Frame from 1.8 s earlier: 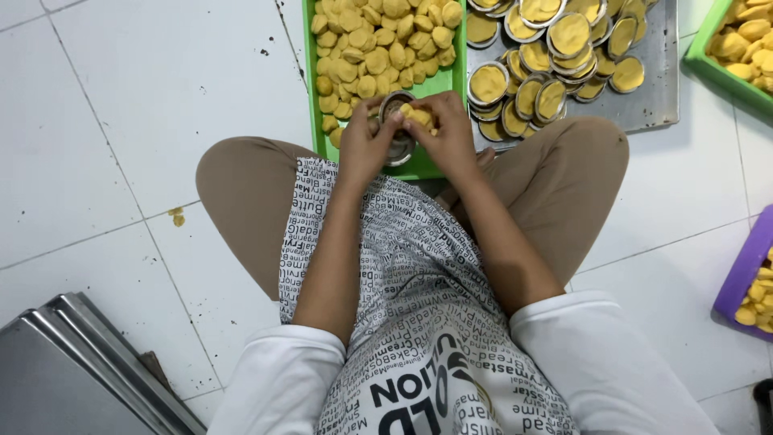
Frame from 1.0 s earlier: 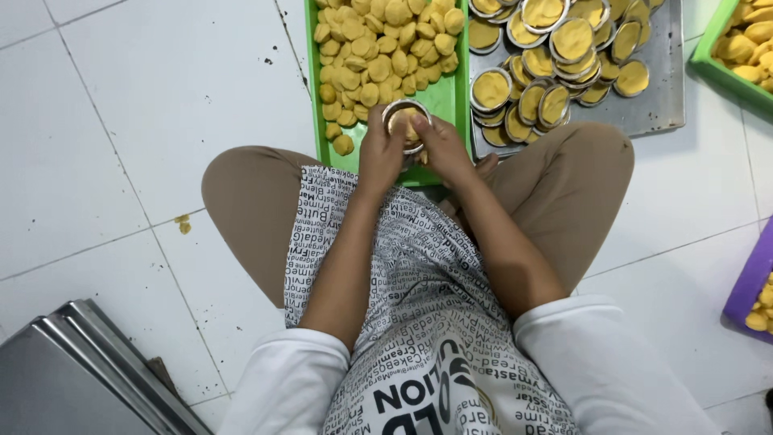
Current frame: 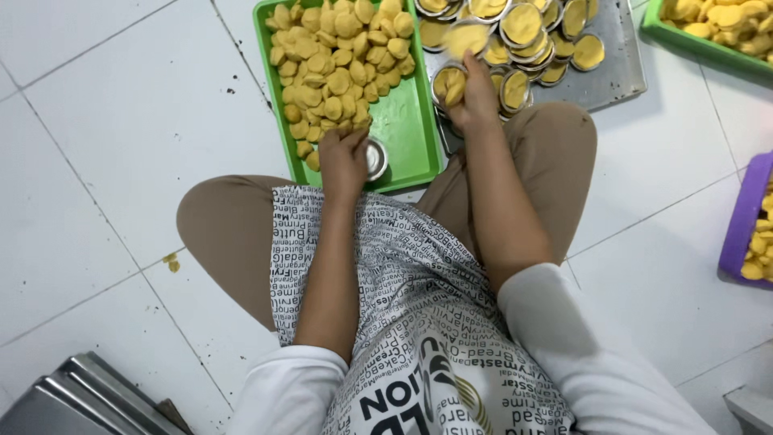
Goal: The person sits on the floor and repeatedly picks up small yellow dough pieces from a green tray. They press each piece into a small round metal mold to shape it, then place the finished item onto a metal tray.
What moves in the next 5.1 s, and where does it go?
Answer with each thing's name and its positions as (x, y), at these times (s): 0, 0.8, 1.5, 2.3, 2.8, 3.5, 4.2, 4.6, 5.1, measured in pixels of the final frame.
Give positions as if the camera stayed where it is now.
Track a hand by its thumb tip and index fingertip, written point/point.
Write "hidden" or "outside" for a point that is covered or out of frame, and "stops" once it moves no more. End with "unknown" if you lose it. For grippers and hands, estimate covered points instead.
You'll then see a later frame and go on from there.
round metal mold: (466, 40) (485, 21) (485, 21) hidden hidden hidden hidden hidden hidden
round metal mold: (370, 158) (369, 129) (375, 132) (482, 29) (452, 31) stops
round metal mold: hidden hidden hidden (368, 157) (368, 155) (363, 156) (362, 139) (380, 137) (395, 157)
yellow dough piece: (466, 40) (484, 21) (484, 21) hidden hidden hidden hidden hidden hidden
yellow dough piece: hidden (365, 132) (374, 131) (483, 27) (450, 33) stops
yellow dough piece: hidden hidden hidden (462, 79) (393, 119) (370, 150) (353, 142) (376, 139) (394, 160)
left hand: (366, 139)/(366, 124) (354, 124)/(354, 133) (370, 128)/(363, 112) (352, 145)/(355, 130) (355, 146)/(345, 146) (348, 155)/(340, 153) (367, 141)/(354, 137) (374, 136)/(362, 120) (387, 147)/(387, 121)
right hand: (463, 54)/(457, 58) (365, 139)/(372, 118) (386, 114)/(378, 130) (471, 49)/(468, 52) (386, 125)/(398, 105) (368, 153)/(375, 140) (365, 149)/(375, 120) (392, 130)/(384, 124) (398, 121)/(394, 142)

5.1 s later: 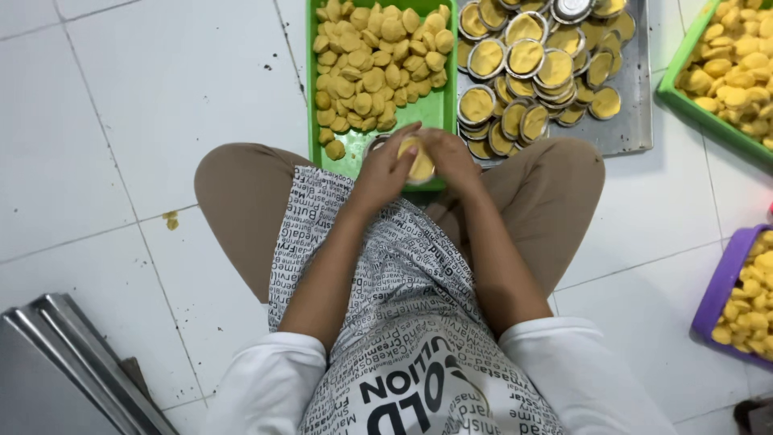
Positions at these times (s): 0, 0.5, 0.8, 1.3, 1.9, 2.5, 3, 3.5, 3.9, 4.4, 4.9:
round metal mold: (417, 161) (531, 57) (542, 60) stops
yellow dough piece: (418, 162) (533, 54) hidden hidden hidden hidden hidden hidden hidden hidden hidden
left hand: (415, 148)/(419, 124) (336, 105)/(336, 93) (331, 102)/(332, 95) (339, 102)/(340, 95) (348, 105)/(351, 100) (382, 121)/(385, 115) (368, 112)/(371, 105) (373, 114)/(374, 105) (371, 115)/(374, 107) (381, 127)/(385, 120) (375, 136)/(374, 127)
right hand: (428, 126)/(419, 146) (510, 64)/(503, 67) (431, 64)/(437, 51) (397, 81)/(416, 58) (416, 83)/(434, 58) (411, 93)/(432, 72) (411, 71)/(438, 66) (419, 61)/(440, 65) (406, 62)/(429, 65) (397, 75)/(418, 66) (439, 88)/(441, 76)

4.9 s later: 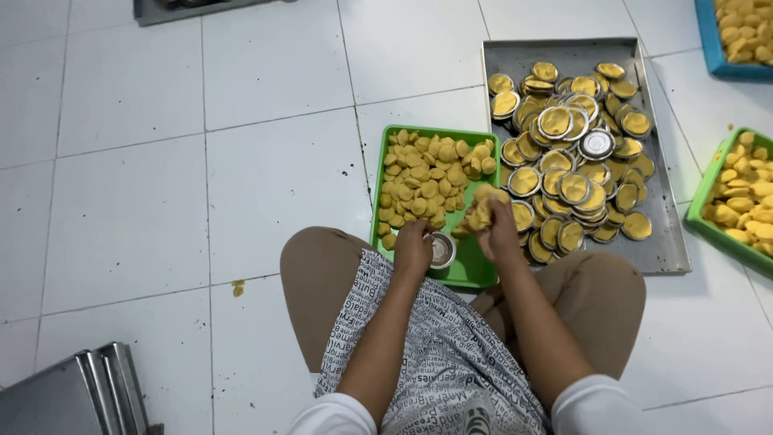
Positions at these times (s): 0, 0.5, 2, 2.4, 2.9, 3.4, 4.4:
round metal mold: (440, 250) (446, 234) (470, 232) (555, 172) (562, 176) stops
round metal mold: hidden hidden hidden (443, 250) (443, 243) (438, 238) (463, 231)
handful of yellow dough pieces: (482, 208) (461, 227) hidden (541, 205) (485, 231) (458, 228) hidden
left hand: (430, 234)/(429, 227) (439, 226)/(435, 228) (471, 230)/(464, 209) (443, 232)/(446, 223) (437, 231)/(428, 231) (430, 227)/(426, 226) (459, 221)/(464, 214)
right hand: (487, 202)/(489, 193) (452, 237)/(458, 215) (470, 227)/(467, 234) (543, 178)/(542, 181) (491, 217)/(486, 215) (457, 228)/(462, 219) (461, 222)/(453, 227)

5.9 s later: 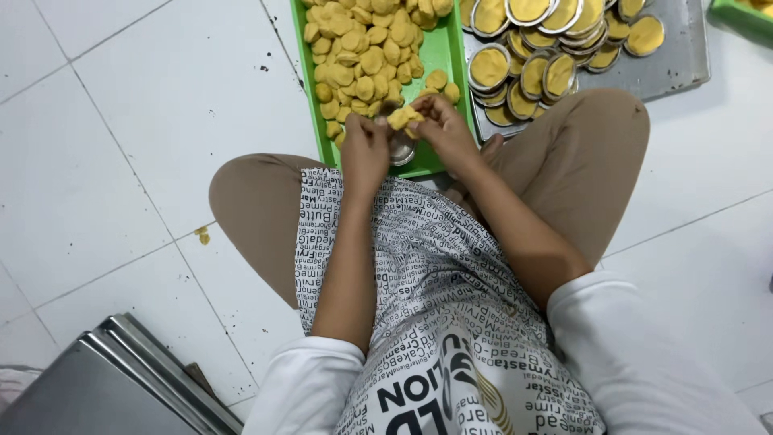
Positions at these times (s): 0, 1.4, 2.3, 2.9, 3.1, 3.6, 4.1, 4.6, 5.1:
round metal mold: (393, 123) (405, 120) (500, 15) (490, 12) (490, 12) (490, 12) (490, 12) (490, 12) hidden
round metal mold: hidden hidden (400, 144) (397, 135) (391, 120) (384, 108) (401, 116) (403, 132) outside
handful of yellow dough pieces: (406, 120) hidden (507, 44) (421, 98) (431, 82) (436, 97) (426, 143) (462, 95) (496, 49)
left hand: (385, 121)/(379, 130) (398, 112)/(393, 91) (389, 128)/(392, 112) (383, 126)/(371, 135) (376, 116)/(373, 129) (382, 105)/(375, 104) (401, 114)/(394, 96) (396, 110)/(404, 107) (382, 131)/(382, 118)
right hand: (409, 125)/(414, 104) (407, 112)/(404, 109) (514, 5)/(502, 15) (425, 102)/(427, 98) (429, 85)/(437, 79) (439, 90)/(422, 77) (413, 98)/(403, 111) (404, 114)/(399, 124) (499, 21)/(503, 11)

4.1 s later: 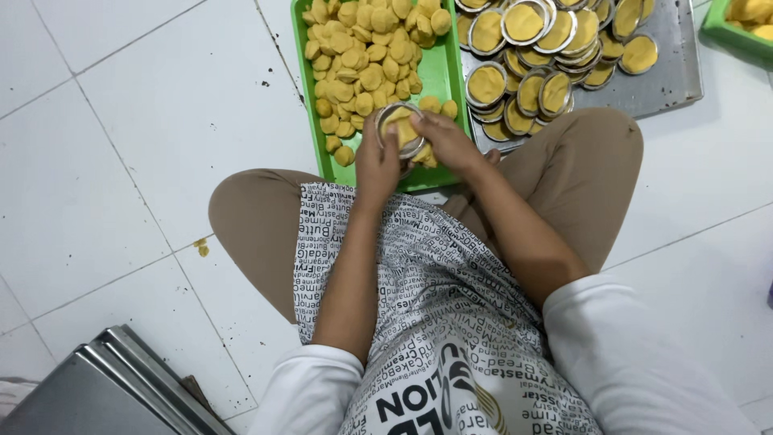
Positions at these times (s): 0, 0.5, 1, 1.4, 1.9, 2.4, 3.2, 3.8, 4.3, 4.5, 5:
round metal mold: (400, 129) (402, 145) (505, 15) (498, 4) stops
round metal mold: (398, 157) (398, 157) (398, 157) (392, 142) (397, 132) (413, 135) (452, 93) outside stops
round metal mold: hidden hidden hidden hidden hidden hidden hidden (393, 152) (393, 127) (398, 135) (412, 132)
handful of yellow dough pieces: (424, 155) (460, 108) (494, 64) (422, 117) hidden hidden hidden hidden hidden hidden hidden
yellow dough piece: hidden hidden hidden hidden hidden hidden hidden (445, 100) (392, 127) (402, 133) (409, 131)
left hand: (400, 127)/(393, 109) (395, 123)/(403, 120) (381, 143)/(381, 129) (376, 135)/(368, 139) (394, 120)/(395, 124) (399, 120)/(407, 108) (403, 125)/(409, 114) (380, 138)/(376, 133) (390, 123)/(378, 123) (392, 113)/(394, 111) (404, 122)/(400, 101)
right hand: (411, 111)/(401, 123) (403, 127)/(397, 136) (496, 37)/(500, 27) (425, 114)/(430, 98) (399, 129)/(400, 123) (406, 112)/(407, 130) (466, 75)/(460, 89) (441, 103)/(458, 89) (392, 136)/(397, 109) (396, 132)/(397, 126) (412, 113)/(410, 120)

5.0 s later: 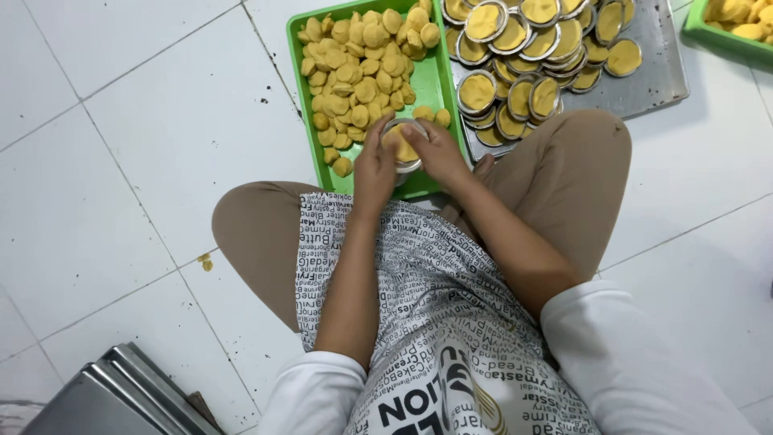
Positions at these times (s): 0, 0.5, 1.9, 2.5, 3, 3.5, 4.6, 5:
round metal mold: (405, 144) (443, 77) (521, 3) (521, 3) (521, 3) (521, 3) hidden hidden
round metal mold: hidden hidden (368, 150) (370, 145) (390, 154) (456, 87) (519, 6) (519, 6)
yellow dough piece: (402, 143) (444, 77) (521, 3) (521, 3) (521, 3) (521, 3) hidden hidden
yellow dough piece: hidden hidden (373, 145) (371, 146) (389, 154) (456, 87) (519, 6) (519, 6)
left hand: (396, 135)/(392, 115) (401, 138)/(390, 111) (376, 142)/(364, 142) (373, 139)/(375, 121) (387, 142)/(392, 127) (377, 137)/(385, 131) (380, 147)/(378, 148) (391, 144)/(392, 133)
right hand: (404, 126)/(403, 133) (459, 73)/(454, 80) (382, 152)/(383, 125) (390, 143)/(385, 133) (394, 128)/(394, 145) (474, 91)/(465, 77) (394, 147)/(403, 131) (395, 144)/(397, 147)

